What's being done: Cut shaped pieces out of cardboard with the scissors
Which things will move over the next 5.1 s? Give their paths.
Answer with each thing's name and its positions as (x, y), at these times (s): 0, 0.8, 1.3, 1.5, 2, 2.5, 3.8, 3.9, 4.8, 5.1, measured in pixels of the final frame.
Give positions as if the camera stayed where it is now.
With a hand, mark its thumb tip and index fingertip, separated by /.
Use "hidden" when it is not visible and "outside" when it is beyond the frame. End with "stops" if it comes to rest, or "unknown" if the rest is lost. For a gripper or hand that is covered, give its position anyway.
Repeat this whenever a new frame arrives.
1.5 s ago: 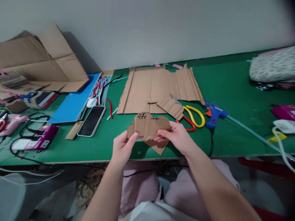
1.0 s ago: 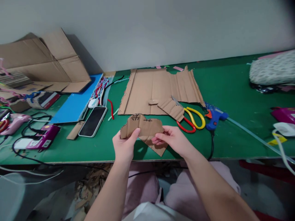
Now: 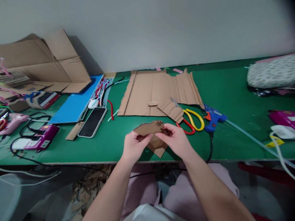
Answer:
cardboard cutout with a few black characters: (150, 128) (153, 125) (154, 123) (155, 124) (155, 120) (156, 121) (156, 117) (156, 119) (157, 138) (157, 139)
right hand: (155, 133)/(155, 132) (157, 131)/(156, 130) (158, 129)/(161, 132) (160, 128)/(162, 131) (156, 131)/(156, 131) (156, 132)/(155, 129) (155, 134)/(155, 128) (154, 135)/(155, 129) (158, 128)/(160, 125) (157, 129)/(158, 126)

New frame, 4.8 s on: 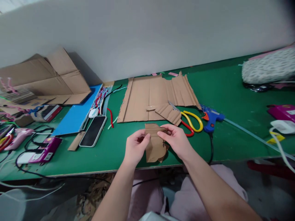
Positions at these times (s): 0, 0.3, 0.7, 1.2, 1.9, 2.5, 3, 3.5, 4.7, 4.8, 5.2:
cardboard cutout with a few black characters: (156, 143) (157, 144) (156, 150) (156, 149) (159, 145) (152, 139) (151, 139) (151, 141) (132, 109) stops
cardboard cutout with printed grid and characters: (169, 114) (169, 114) (169, 114) (169, 114) (169, 114) (169, 114) (169, 114) (169, 114) (155, 104) (153, 98) (153, 106)
left hand: (150, 134)/(152, 134) (152, 135)/(154, 136) (150, 133)/(150, 133) (152, 134)/(153, 134) (156, 139)/(157, 142) (147, 138)/(149, 136) (147, 136)/(148, 136) (143, 134)/(144, 143) (151, 103)/(154, 99) (153, 105)/(153, 97) (154, 109)/(149, 105)
right hand: (156, 133)/(158, 129) (155, 134)/(156, 131) (155, 133)/(153, 135) (155, 135)/(155, 134) (158, 130)/(158, 129) (154, 138)/(153, 131) (154, 138)/(153, 136) (156, 134)/(153, 131) (159, 115)/(164, 97) (156, 113)/(155, 101) (160, 110)/(159, 109)

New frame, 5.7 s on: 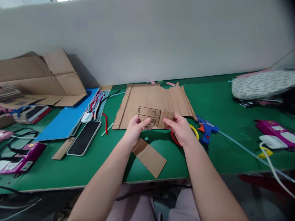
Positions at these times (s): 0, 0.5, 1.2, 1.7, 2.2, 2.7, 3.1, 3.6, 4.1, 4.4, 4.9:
cardboard cutout with printed grid and characters: (154, 118) (155, 127) (151, 122) (154, 120) (158, 113) (158, 121) (158, 120) (157, 124) stops
left hand: (151, 118)/(149, 115) (153, 120)/(150, 119) (145, 114)/(151, 119) (149, 122)/(149, 118) (141, 113)/(150, 111) (156, 124)/(155, 118) (154, 121)/(153, 119) (155, 123)/(155, 122) stops
right hand: (163, 118)/(163, 114) (163, 118)/(162, 115) (159, 123)/(160, 122) (169, 113)/(167, 113) (162, 120)/(166, 109) (159, 124)/(159, 123) (159, 124)/(158, 123) (159, 123)/(159, 123) (159, 124)/(160, 127) stops

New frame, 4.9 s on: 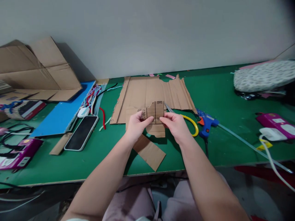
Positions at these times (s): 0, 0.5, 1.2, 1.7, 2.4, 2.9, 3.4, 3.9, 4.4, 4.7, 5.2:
cardboard cutout with printed grid and characters: (155, 117) (155, 118) (155, 120) (156, 121) (158, 121) (157, 126) (156, 129) (156, 129) (154, 128) (153, 131) (153, 132)
right hand: (159, 118)/(158, 121) (160, 118)/(158, 116) (159, 117)/(157, 117) (158, 118)/(158, 116) (160, 116)/(158, 116) (158, 117)/(158, 115) (157, 118)/(157, 116) (158, 117)/(157, 114) (158, 117)/(156, 115) stops

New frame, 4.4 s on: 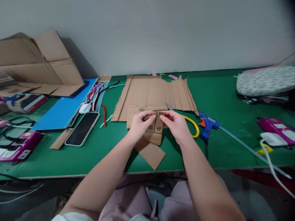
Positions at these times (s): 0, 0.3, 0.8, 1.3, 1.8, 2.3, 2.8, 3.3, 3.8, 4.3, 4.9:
cardboard cutout with printed grid and characters: (155, 128) (155, 130) (154, 131) (154, 131) (154, 131) (156, 114) (156, 113) (157, 114) (156, 111) stops
right hand: (160, 116)/(158, 114) (159, 117)/(158, 116) (159, 116)/(158, 116) (159, 117)/(158, 116) (160, 117)/(158, 116) (163, 116)/(164, 112) (161, 118)/(161, 118) (159, 119)/(160, 119) stops

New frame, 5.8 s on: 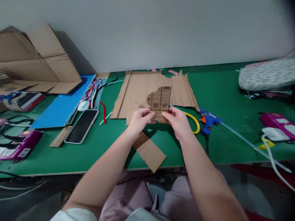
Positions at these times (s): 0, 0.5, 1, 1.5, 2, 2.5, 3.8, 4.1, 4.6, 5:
cardboard cutout with printed grid and characters: (159, 104) (157, 102) (158, 103) (156, 100) (154, 99) (158, 102) (158, 102) (159, 104) (164, 112) (162, 109)
left hand: (158, 114)/(156, 115) (156, 112)/(154, 115) (159, 115)/(157, 114) (158, 113)/(155, 111) (157, 112)/(153, 113) (157, 114)/(156, 115) (158, 114)/(151, 100) (162, 120)/(148, 95) (161, 121)/(155, 100) (154, 111)/(148, 97)
right hand: (162, 113)/(161, 110) (161, 114)/(161, 114) (159, 115)/(159, 113) (160, 114)/(160, 113) (160, 115)/(161, 114) (160, 115)/(159, 112) (161, 112)/(161, 112) (164, 108)/(162, 114) (167, 107)/(164, 110) (161, 112)/(160, 110)

